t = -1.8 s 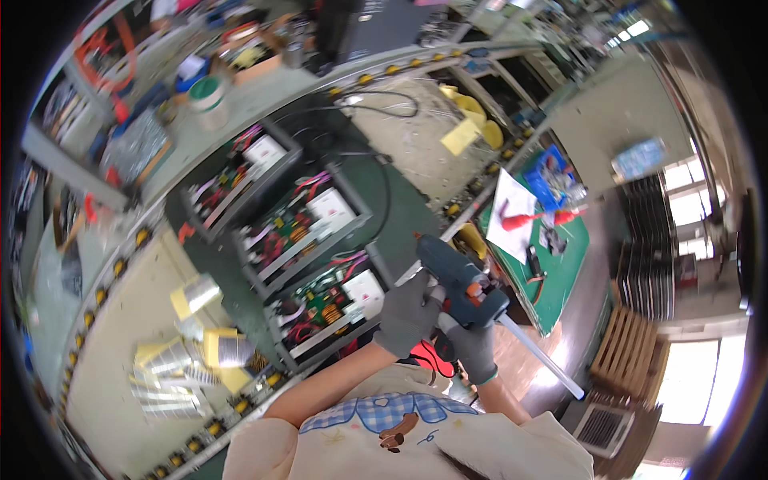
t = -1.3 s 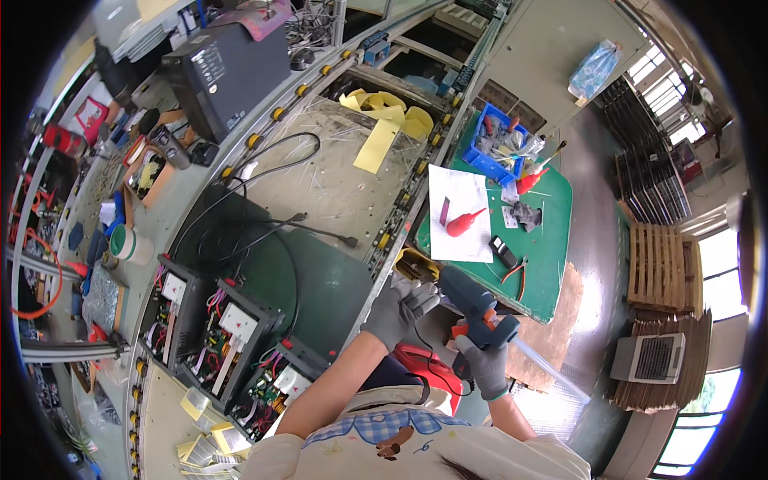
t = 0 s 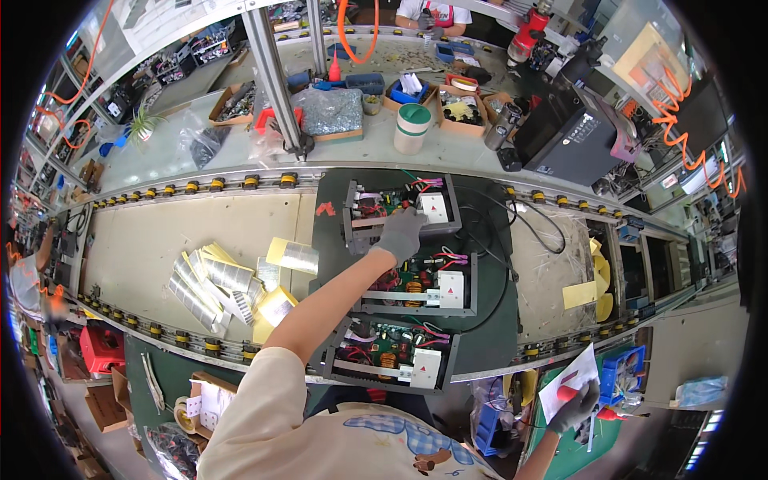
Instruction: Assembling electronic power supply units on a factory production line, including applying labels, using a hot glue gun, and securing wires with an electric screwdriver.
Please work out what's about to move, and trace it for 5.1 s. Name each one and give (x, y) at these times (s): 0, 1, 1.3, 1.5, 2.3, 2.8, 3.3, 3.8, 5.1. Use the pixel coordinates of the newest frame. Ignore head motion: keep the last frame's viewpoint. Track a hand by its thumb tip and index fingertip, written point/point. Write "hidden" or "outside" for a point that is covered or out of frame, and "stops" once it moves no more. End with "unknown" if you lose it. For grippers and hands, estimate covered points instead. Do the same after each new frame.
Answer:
red power screwdriver with orange hose: (526, 41) (557, 124) (565, 157) (569, 181) (529, 276) (554, 218) (574, 168) (545, 135) (534, 134)
small brass screw: hidden hidden hidden hidden hidden hidden hidden (456, 199) (459, 183)
left hand: (411, 236)/(420, 224) (283, 357)/(282, 349) (313, 336)/(312, 327) (316, 334)/(314, 327) (283, 319)/(294, 320) (267, 324)/(279, 323) (336, 246)/(346, 242) (443, 191)/(449, 196) (441, 189)/(448, 197)

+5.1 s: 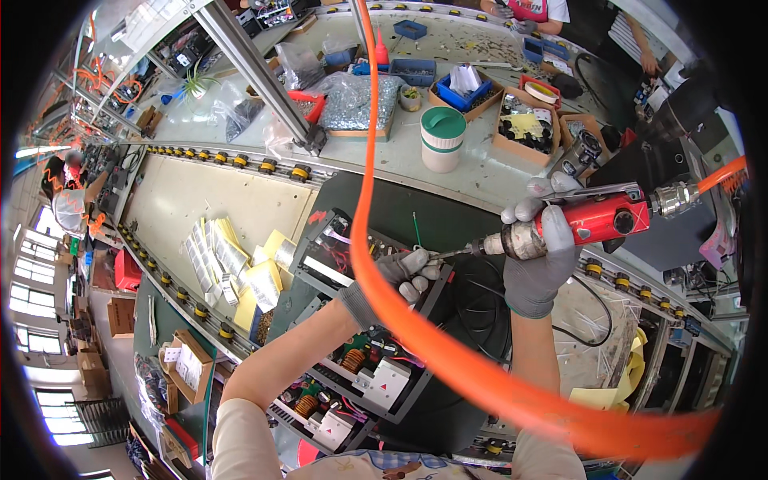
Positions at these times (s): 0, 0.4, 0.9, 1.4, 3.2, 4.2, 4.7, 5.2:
red power screwdriver with orange hose: (574, 226) (579, 223) (570, 225) (560, 219) (529, 200) (511, 203) (507, 217) (503, 219)
small brass screw: (430, 258) (435, 246) (448, 250) (448, 250) (440, 253) hidden hidden hidden
left hand: (420, 250)/(430, 262) (403, 220)/(407, 236) (418, 231)/(417, 228) (418, 241)/(421, 246) (422, 234)/(425, 231) (419, 241)/(425, 247) (422, 247)/(432, 254) (428, 251)/(435, 255)
right hand: (549, 217)/(561, 176) (562, 211)/(569, 177) (558, 214)/(563, 187) (559, 207)/(557, 183) (522, 184)/(512, 168) (498, 187)/(498, 173) (496, 205)/(492, 188) (484, 215)/(491, 186)

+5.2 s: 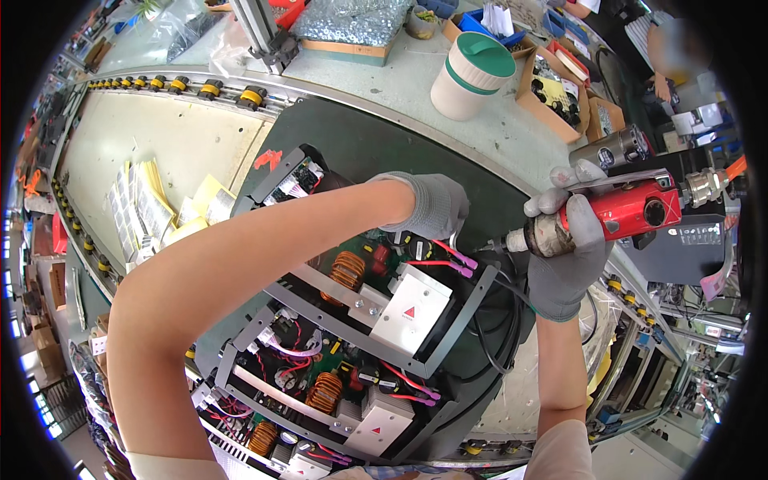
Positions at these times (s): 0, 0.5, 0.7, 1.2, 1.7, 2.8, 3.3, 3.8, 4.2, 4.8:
red power screwdriver with orange hose: (598, 218) (578, 226) (574, 239) (553, 197) (546, 168) (519, 184) (573, 207) (582, 193) (563, 155) (540, 166)
left hand: (432, 225)/(438, 231) (444, 229)/(441, 224) (445, 229)/(439, 224) (425, 209)/(419, 209) (442, 221)/(443, 215) (455, 233)/(459, 218) (438, 213)/(444, 218) (436, 221)/(431, 219) (427, 222)/(435, 224) (436, 216)/(443, 213)
right hand: (575, 206)/(583, 163) (540, 217)/(563, 164) (520, 226)/(548, 170) (478, 202)/(515, 167) (466, 192)/(504, 147) (447, 207)/(496, 160) (493, 210)/(533, 165) (508, 188)/(536, 149) (506, 157)/(514, 135) (466, 183)/(496, 153)

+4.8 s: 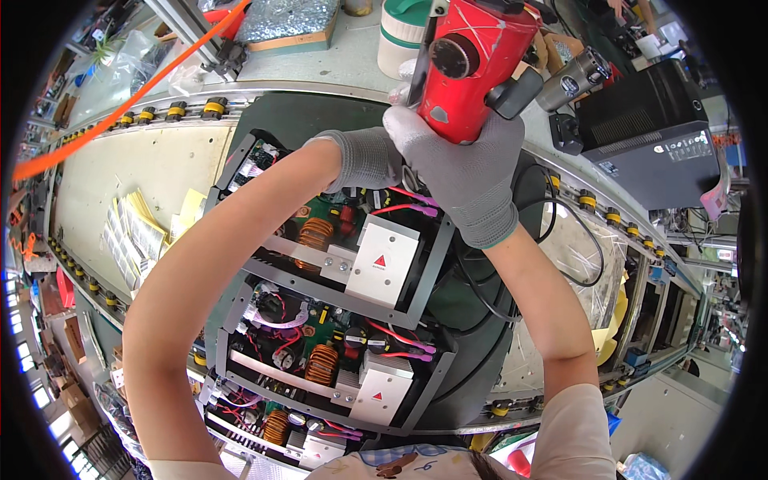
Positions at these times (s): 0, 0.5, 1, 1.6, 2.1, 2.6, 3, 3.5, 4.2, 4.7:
red power screwdriver with orange hose: (463, 82) (411, 66) (473, 68) (490, 86) (474, 101) (463, 94) (445, 108) (463, 113) (474, 88) (439, 40)
left hand: (401, 172)/(409, 169) (398, 174)/(402, 168) (401, 175)/(404, 180) (394, 177)/(406, 176) (394, 176)/(397, 176) (417, 175)/(426, 162) (412, 180)/(425, 161) (421, 185)/(436, 164) (386, 165)/(389, 165) (487, 126)/(482, 103)
right hand: (393, 117)/(415, 82) (370, 115)/(384, 83) (411, 96)/(429, 83) (422, 103)/(436, 83) (401, 127)/(424, 85) (390, 128)/(416, 100) (382, 146)/(408, 98) (390, 143)/(423, 101) (404, 126)/(424, 79) (394, 111)/(416, 79)

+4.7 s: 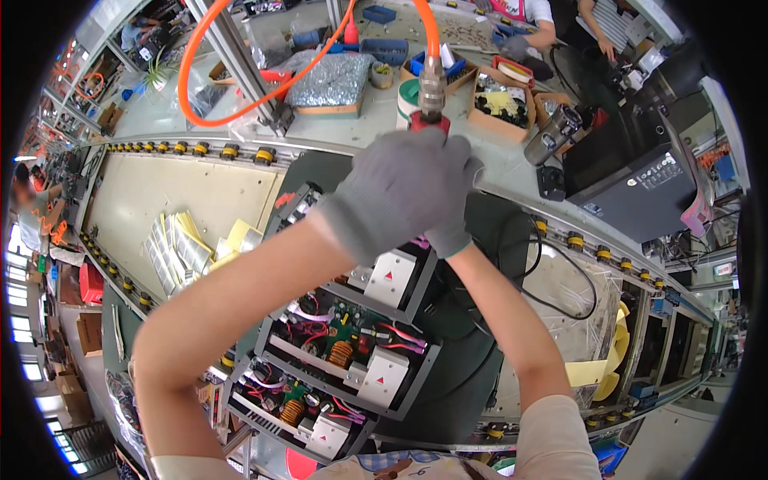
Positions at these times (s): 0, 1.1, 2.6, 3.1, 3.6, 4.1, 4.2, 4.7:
red power screwdriver with orange hose: (430, 127) (488, 179) (470, 161) (473, 165) (471, 171) (533, 146) (528, 161) (474, 206)
left hand: (447, 186)/(444, 173) (406, 175)/(399, 161) (356, 235)/(356, 230) (374, 221)/(373, 217) (365, 217)/(364, 215) (397, 212)/(392, 216) (386, 203)/(382, 207) (266, 273)/(259, 239)
right hand: (401, 177)/(415, 155) (448, 199)/(459, 169) (424, 178)/(433, 147) (430, 183)/(439, 152) (431, 184)/(438, 150) (503, 162)/(507, 136) (508, 188)/(509, 171) (483, 254)/(492, 233)

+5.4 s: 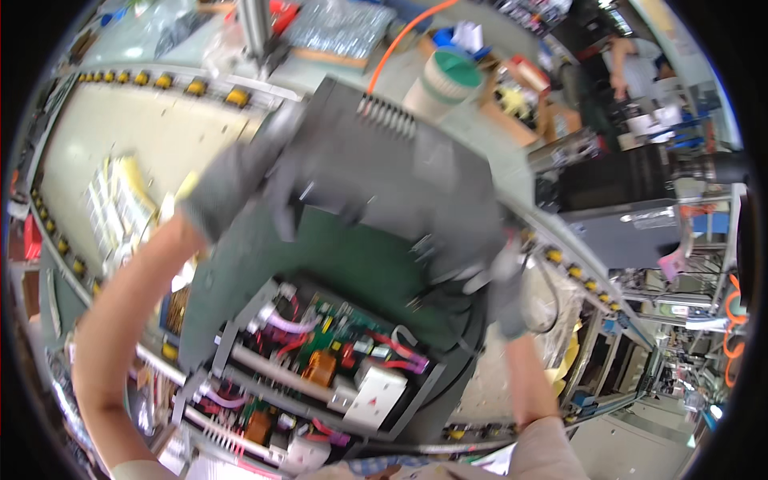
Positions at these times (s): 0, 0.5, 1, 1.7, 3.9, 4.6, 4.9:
red power screwdriver with orange hose: (506, 215) (506, 215) (506, 215) hidden (557, 208) (590, 244) (565, 276)
open gray power supply unit: (386, 180) (348, 159) (346, 162) (375, 202) (340, 241) stops
left hand: (279, 167)/(285, 136) (253, 89)/(239, 121) (292, 90)/(277, 92) (253, 205)/(251, 178) (379, 297)/(342, 276) (375, 296)/(337, 281) (521, 291)/(512, 246)
right hand: (473, 255)/(486, 231) (473, 208)/(462, 212) (430, 182)/(405, 185) (511, 185)/(483, 204) (549, 204)/(557, 198) (597, 230)/(598, 233) (590, 267)/(580, 258)

